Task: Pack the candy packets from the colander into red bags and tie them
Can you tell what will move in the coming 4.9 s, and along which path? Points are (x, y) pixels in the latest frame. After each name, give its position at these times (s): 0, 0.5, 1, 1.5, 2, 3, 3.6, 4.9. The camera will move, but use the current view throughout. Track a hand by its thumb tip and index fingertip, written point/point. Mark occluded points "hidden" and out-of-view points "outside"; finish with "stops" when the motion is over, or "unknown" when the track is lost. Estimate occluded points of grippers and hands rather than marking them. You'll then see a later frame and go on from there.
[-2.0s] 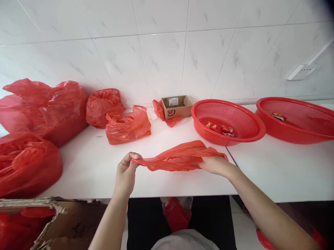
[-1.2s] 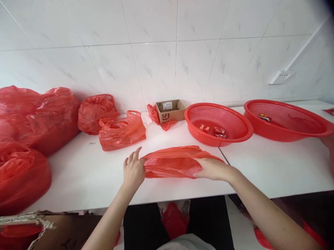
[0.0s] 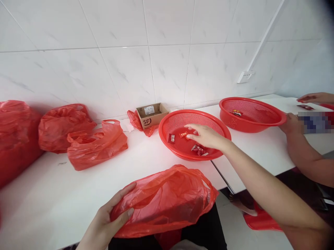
red plastic bag: (166, 200) (173, 189) (171, 192) (164, 187) (161, 188) (160, 189) (156, 194) (133, 181)
pair of orange-red candy packets: (183, 135) (186, 139) (164, 180) (163, 185) (163, 185) hidden hidden hidden
bunch of dark red candy packets: (199, 150) (199, 150) (199, 150) (199, 150) (197, 148) (141, 190) hidden hidden
left hand: (132, 203)/(133, 183) (143, 191)/(139, 171) (144, 189)/(137, 170) (130, 191)/(127, 174) (125, 206)/(124, 189) (137, 193)/(132, 173) (135, 220)/(130, 194) (75, 179)/(72, 153)
right hand: (186, 136)/(183, 127) (186, 143)/(185, 140) (162, 180)/(159, 171) (174, 147)/(170, 140) (194, 155)/(191, 149) (156, 182)/(152, 184) (92, 202)/(84, 198) (184, 132)/(183, 130)

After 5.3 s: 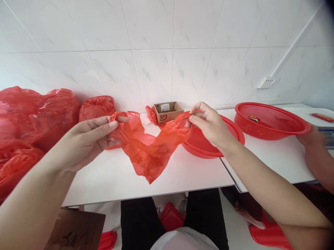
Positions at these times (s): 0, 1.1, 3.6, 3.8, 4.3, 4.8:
red plastic bag: (152, 151) (154, 168) hidden hidden (81, 176) (75, 192)
right hand: (195, 114)/(197, 112) (151, 124)/(146, 117) (164, 179)/(163, 178) (131, 190)/(129, 177) (97, 223)/(108, 192) (118, 192)/(131, 204)

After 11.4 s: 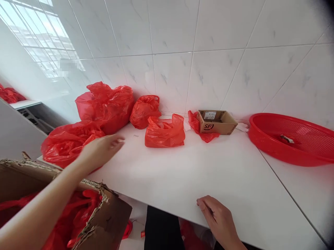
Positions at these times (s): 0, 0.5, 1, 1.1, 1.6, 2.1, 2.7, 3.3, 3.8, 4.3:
red plastic bag: hidden hidden hidden (154, 126) (147, 151) (143, 210) (192, 204) (235, 202) (244, 192) (230, 212)
red bag holding spare bags: (165, 132) (169, 138) (168, 144) (169, 144) (169, 139) stops
right hand: (201, 202)/(200, 211) (196, 196)/(194, 198) (177, 170)/(175, 161) (177, 170)/(175, 162) (175, 175)/(171, 175) (172, 176)/(173, 160) (238, 198)/(231, 197) (271, 208)/(267, 221) (326, 205)/(329, 200) (263, 228)/(243, 199)

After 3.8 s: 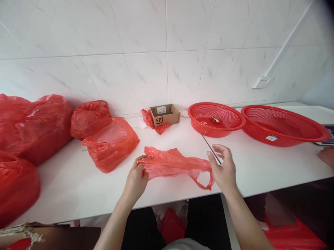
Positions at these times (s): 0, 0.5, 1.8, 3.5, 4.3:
red plastic bag: (175, 165) (171, 184) (179, 189) (176, 182) (174, 184)
red and white patterned candy packet: hidden hidden (201, 137) (167, 173) (167, 173)
left hand: (145, 173)/(149, 172) (154, 181)/(157, 181) (153, 185)/(149, 167) (150, 182)/(152, 166) (147, 184)/(143, 167)
right hand: (210, 153)/(213, 149) (196, 184)/(184, 170) (198, 145)/(195, 132) (187, 151)/(184, 148) unknown

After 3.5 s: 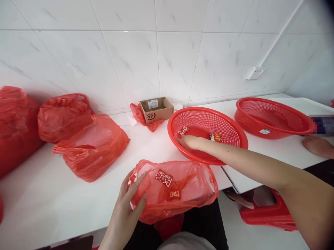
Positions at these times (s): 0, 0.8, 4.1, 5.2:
red plastic bag: (173, 189) (171, 192) (146, 181) (132, 222)
left hand: (143, 193)/(144, 174) (139, 196)/(134, 176) unknown

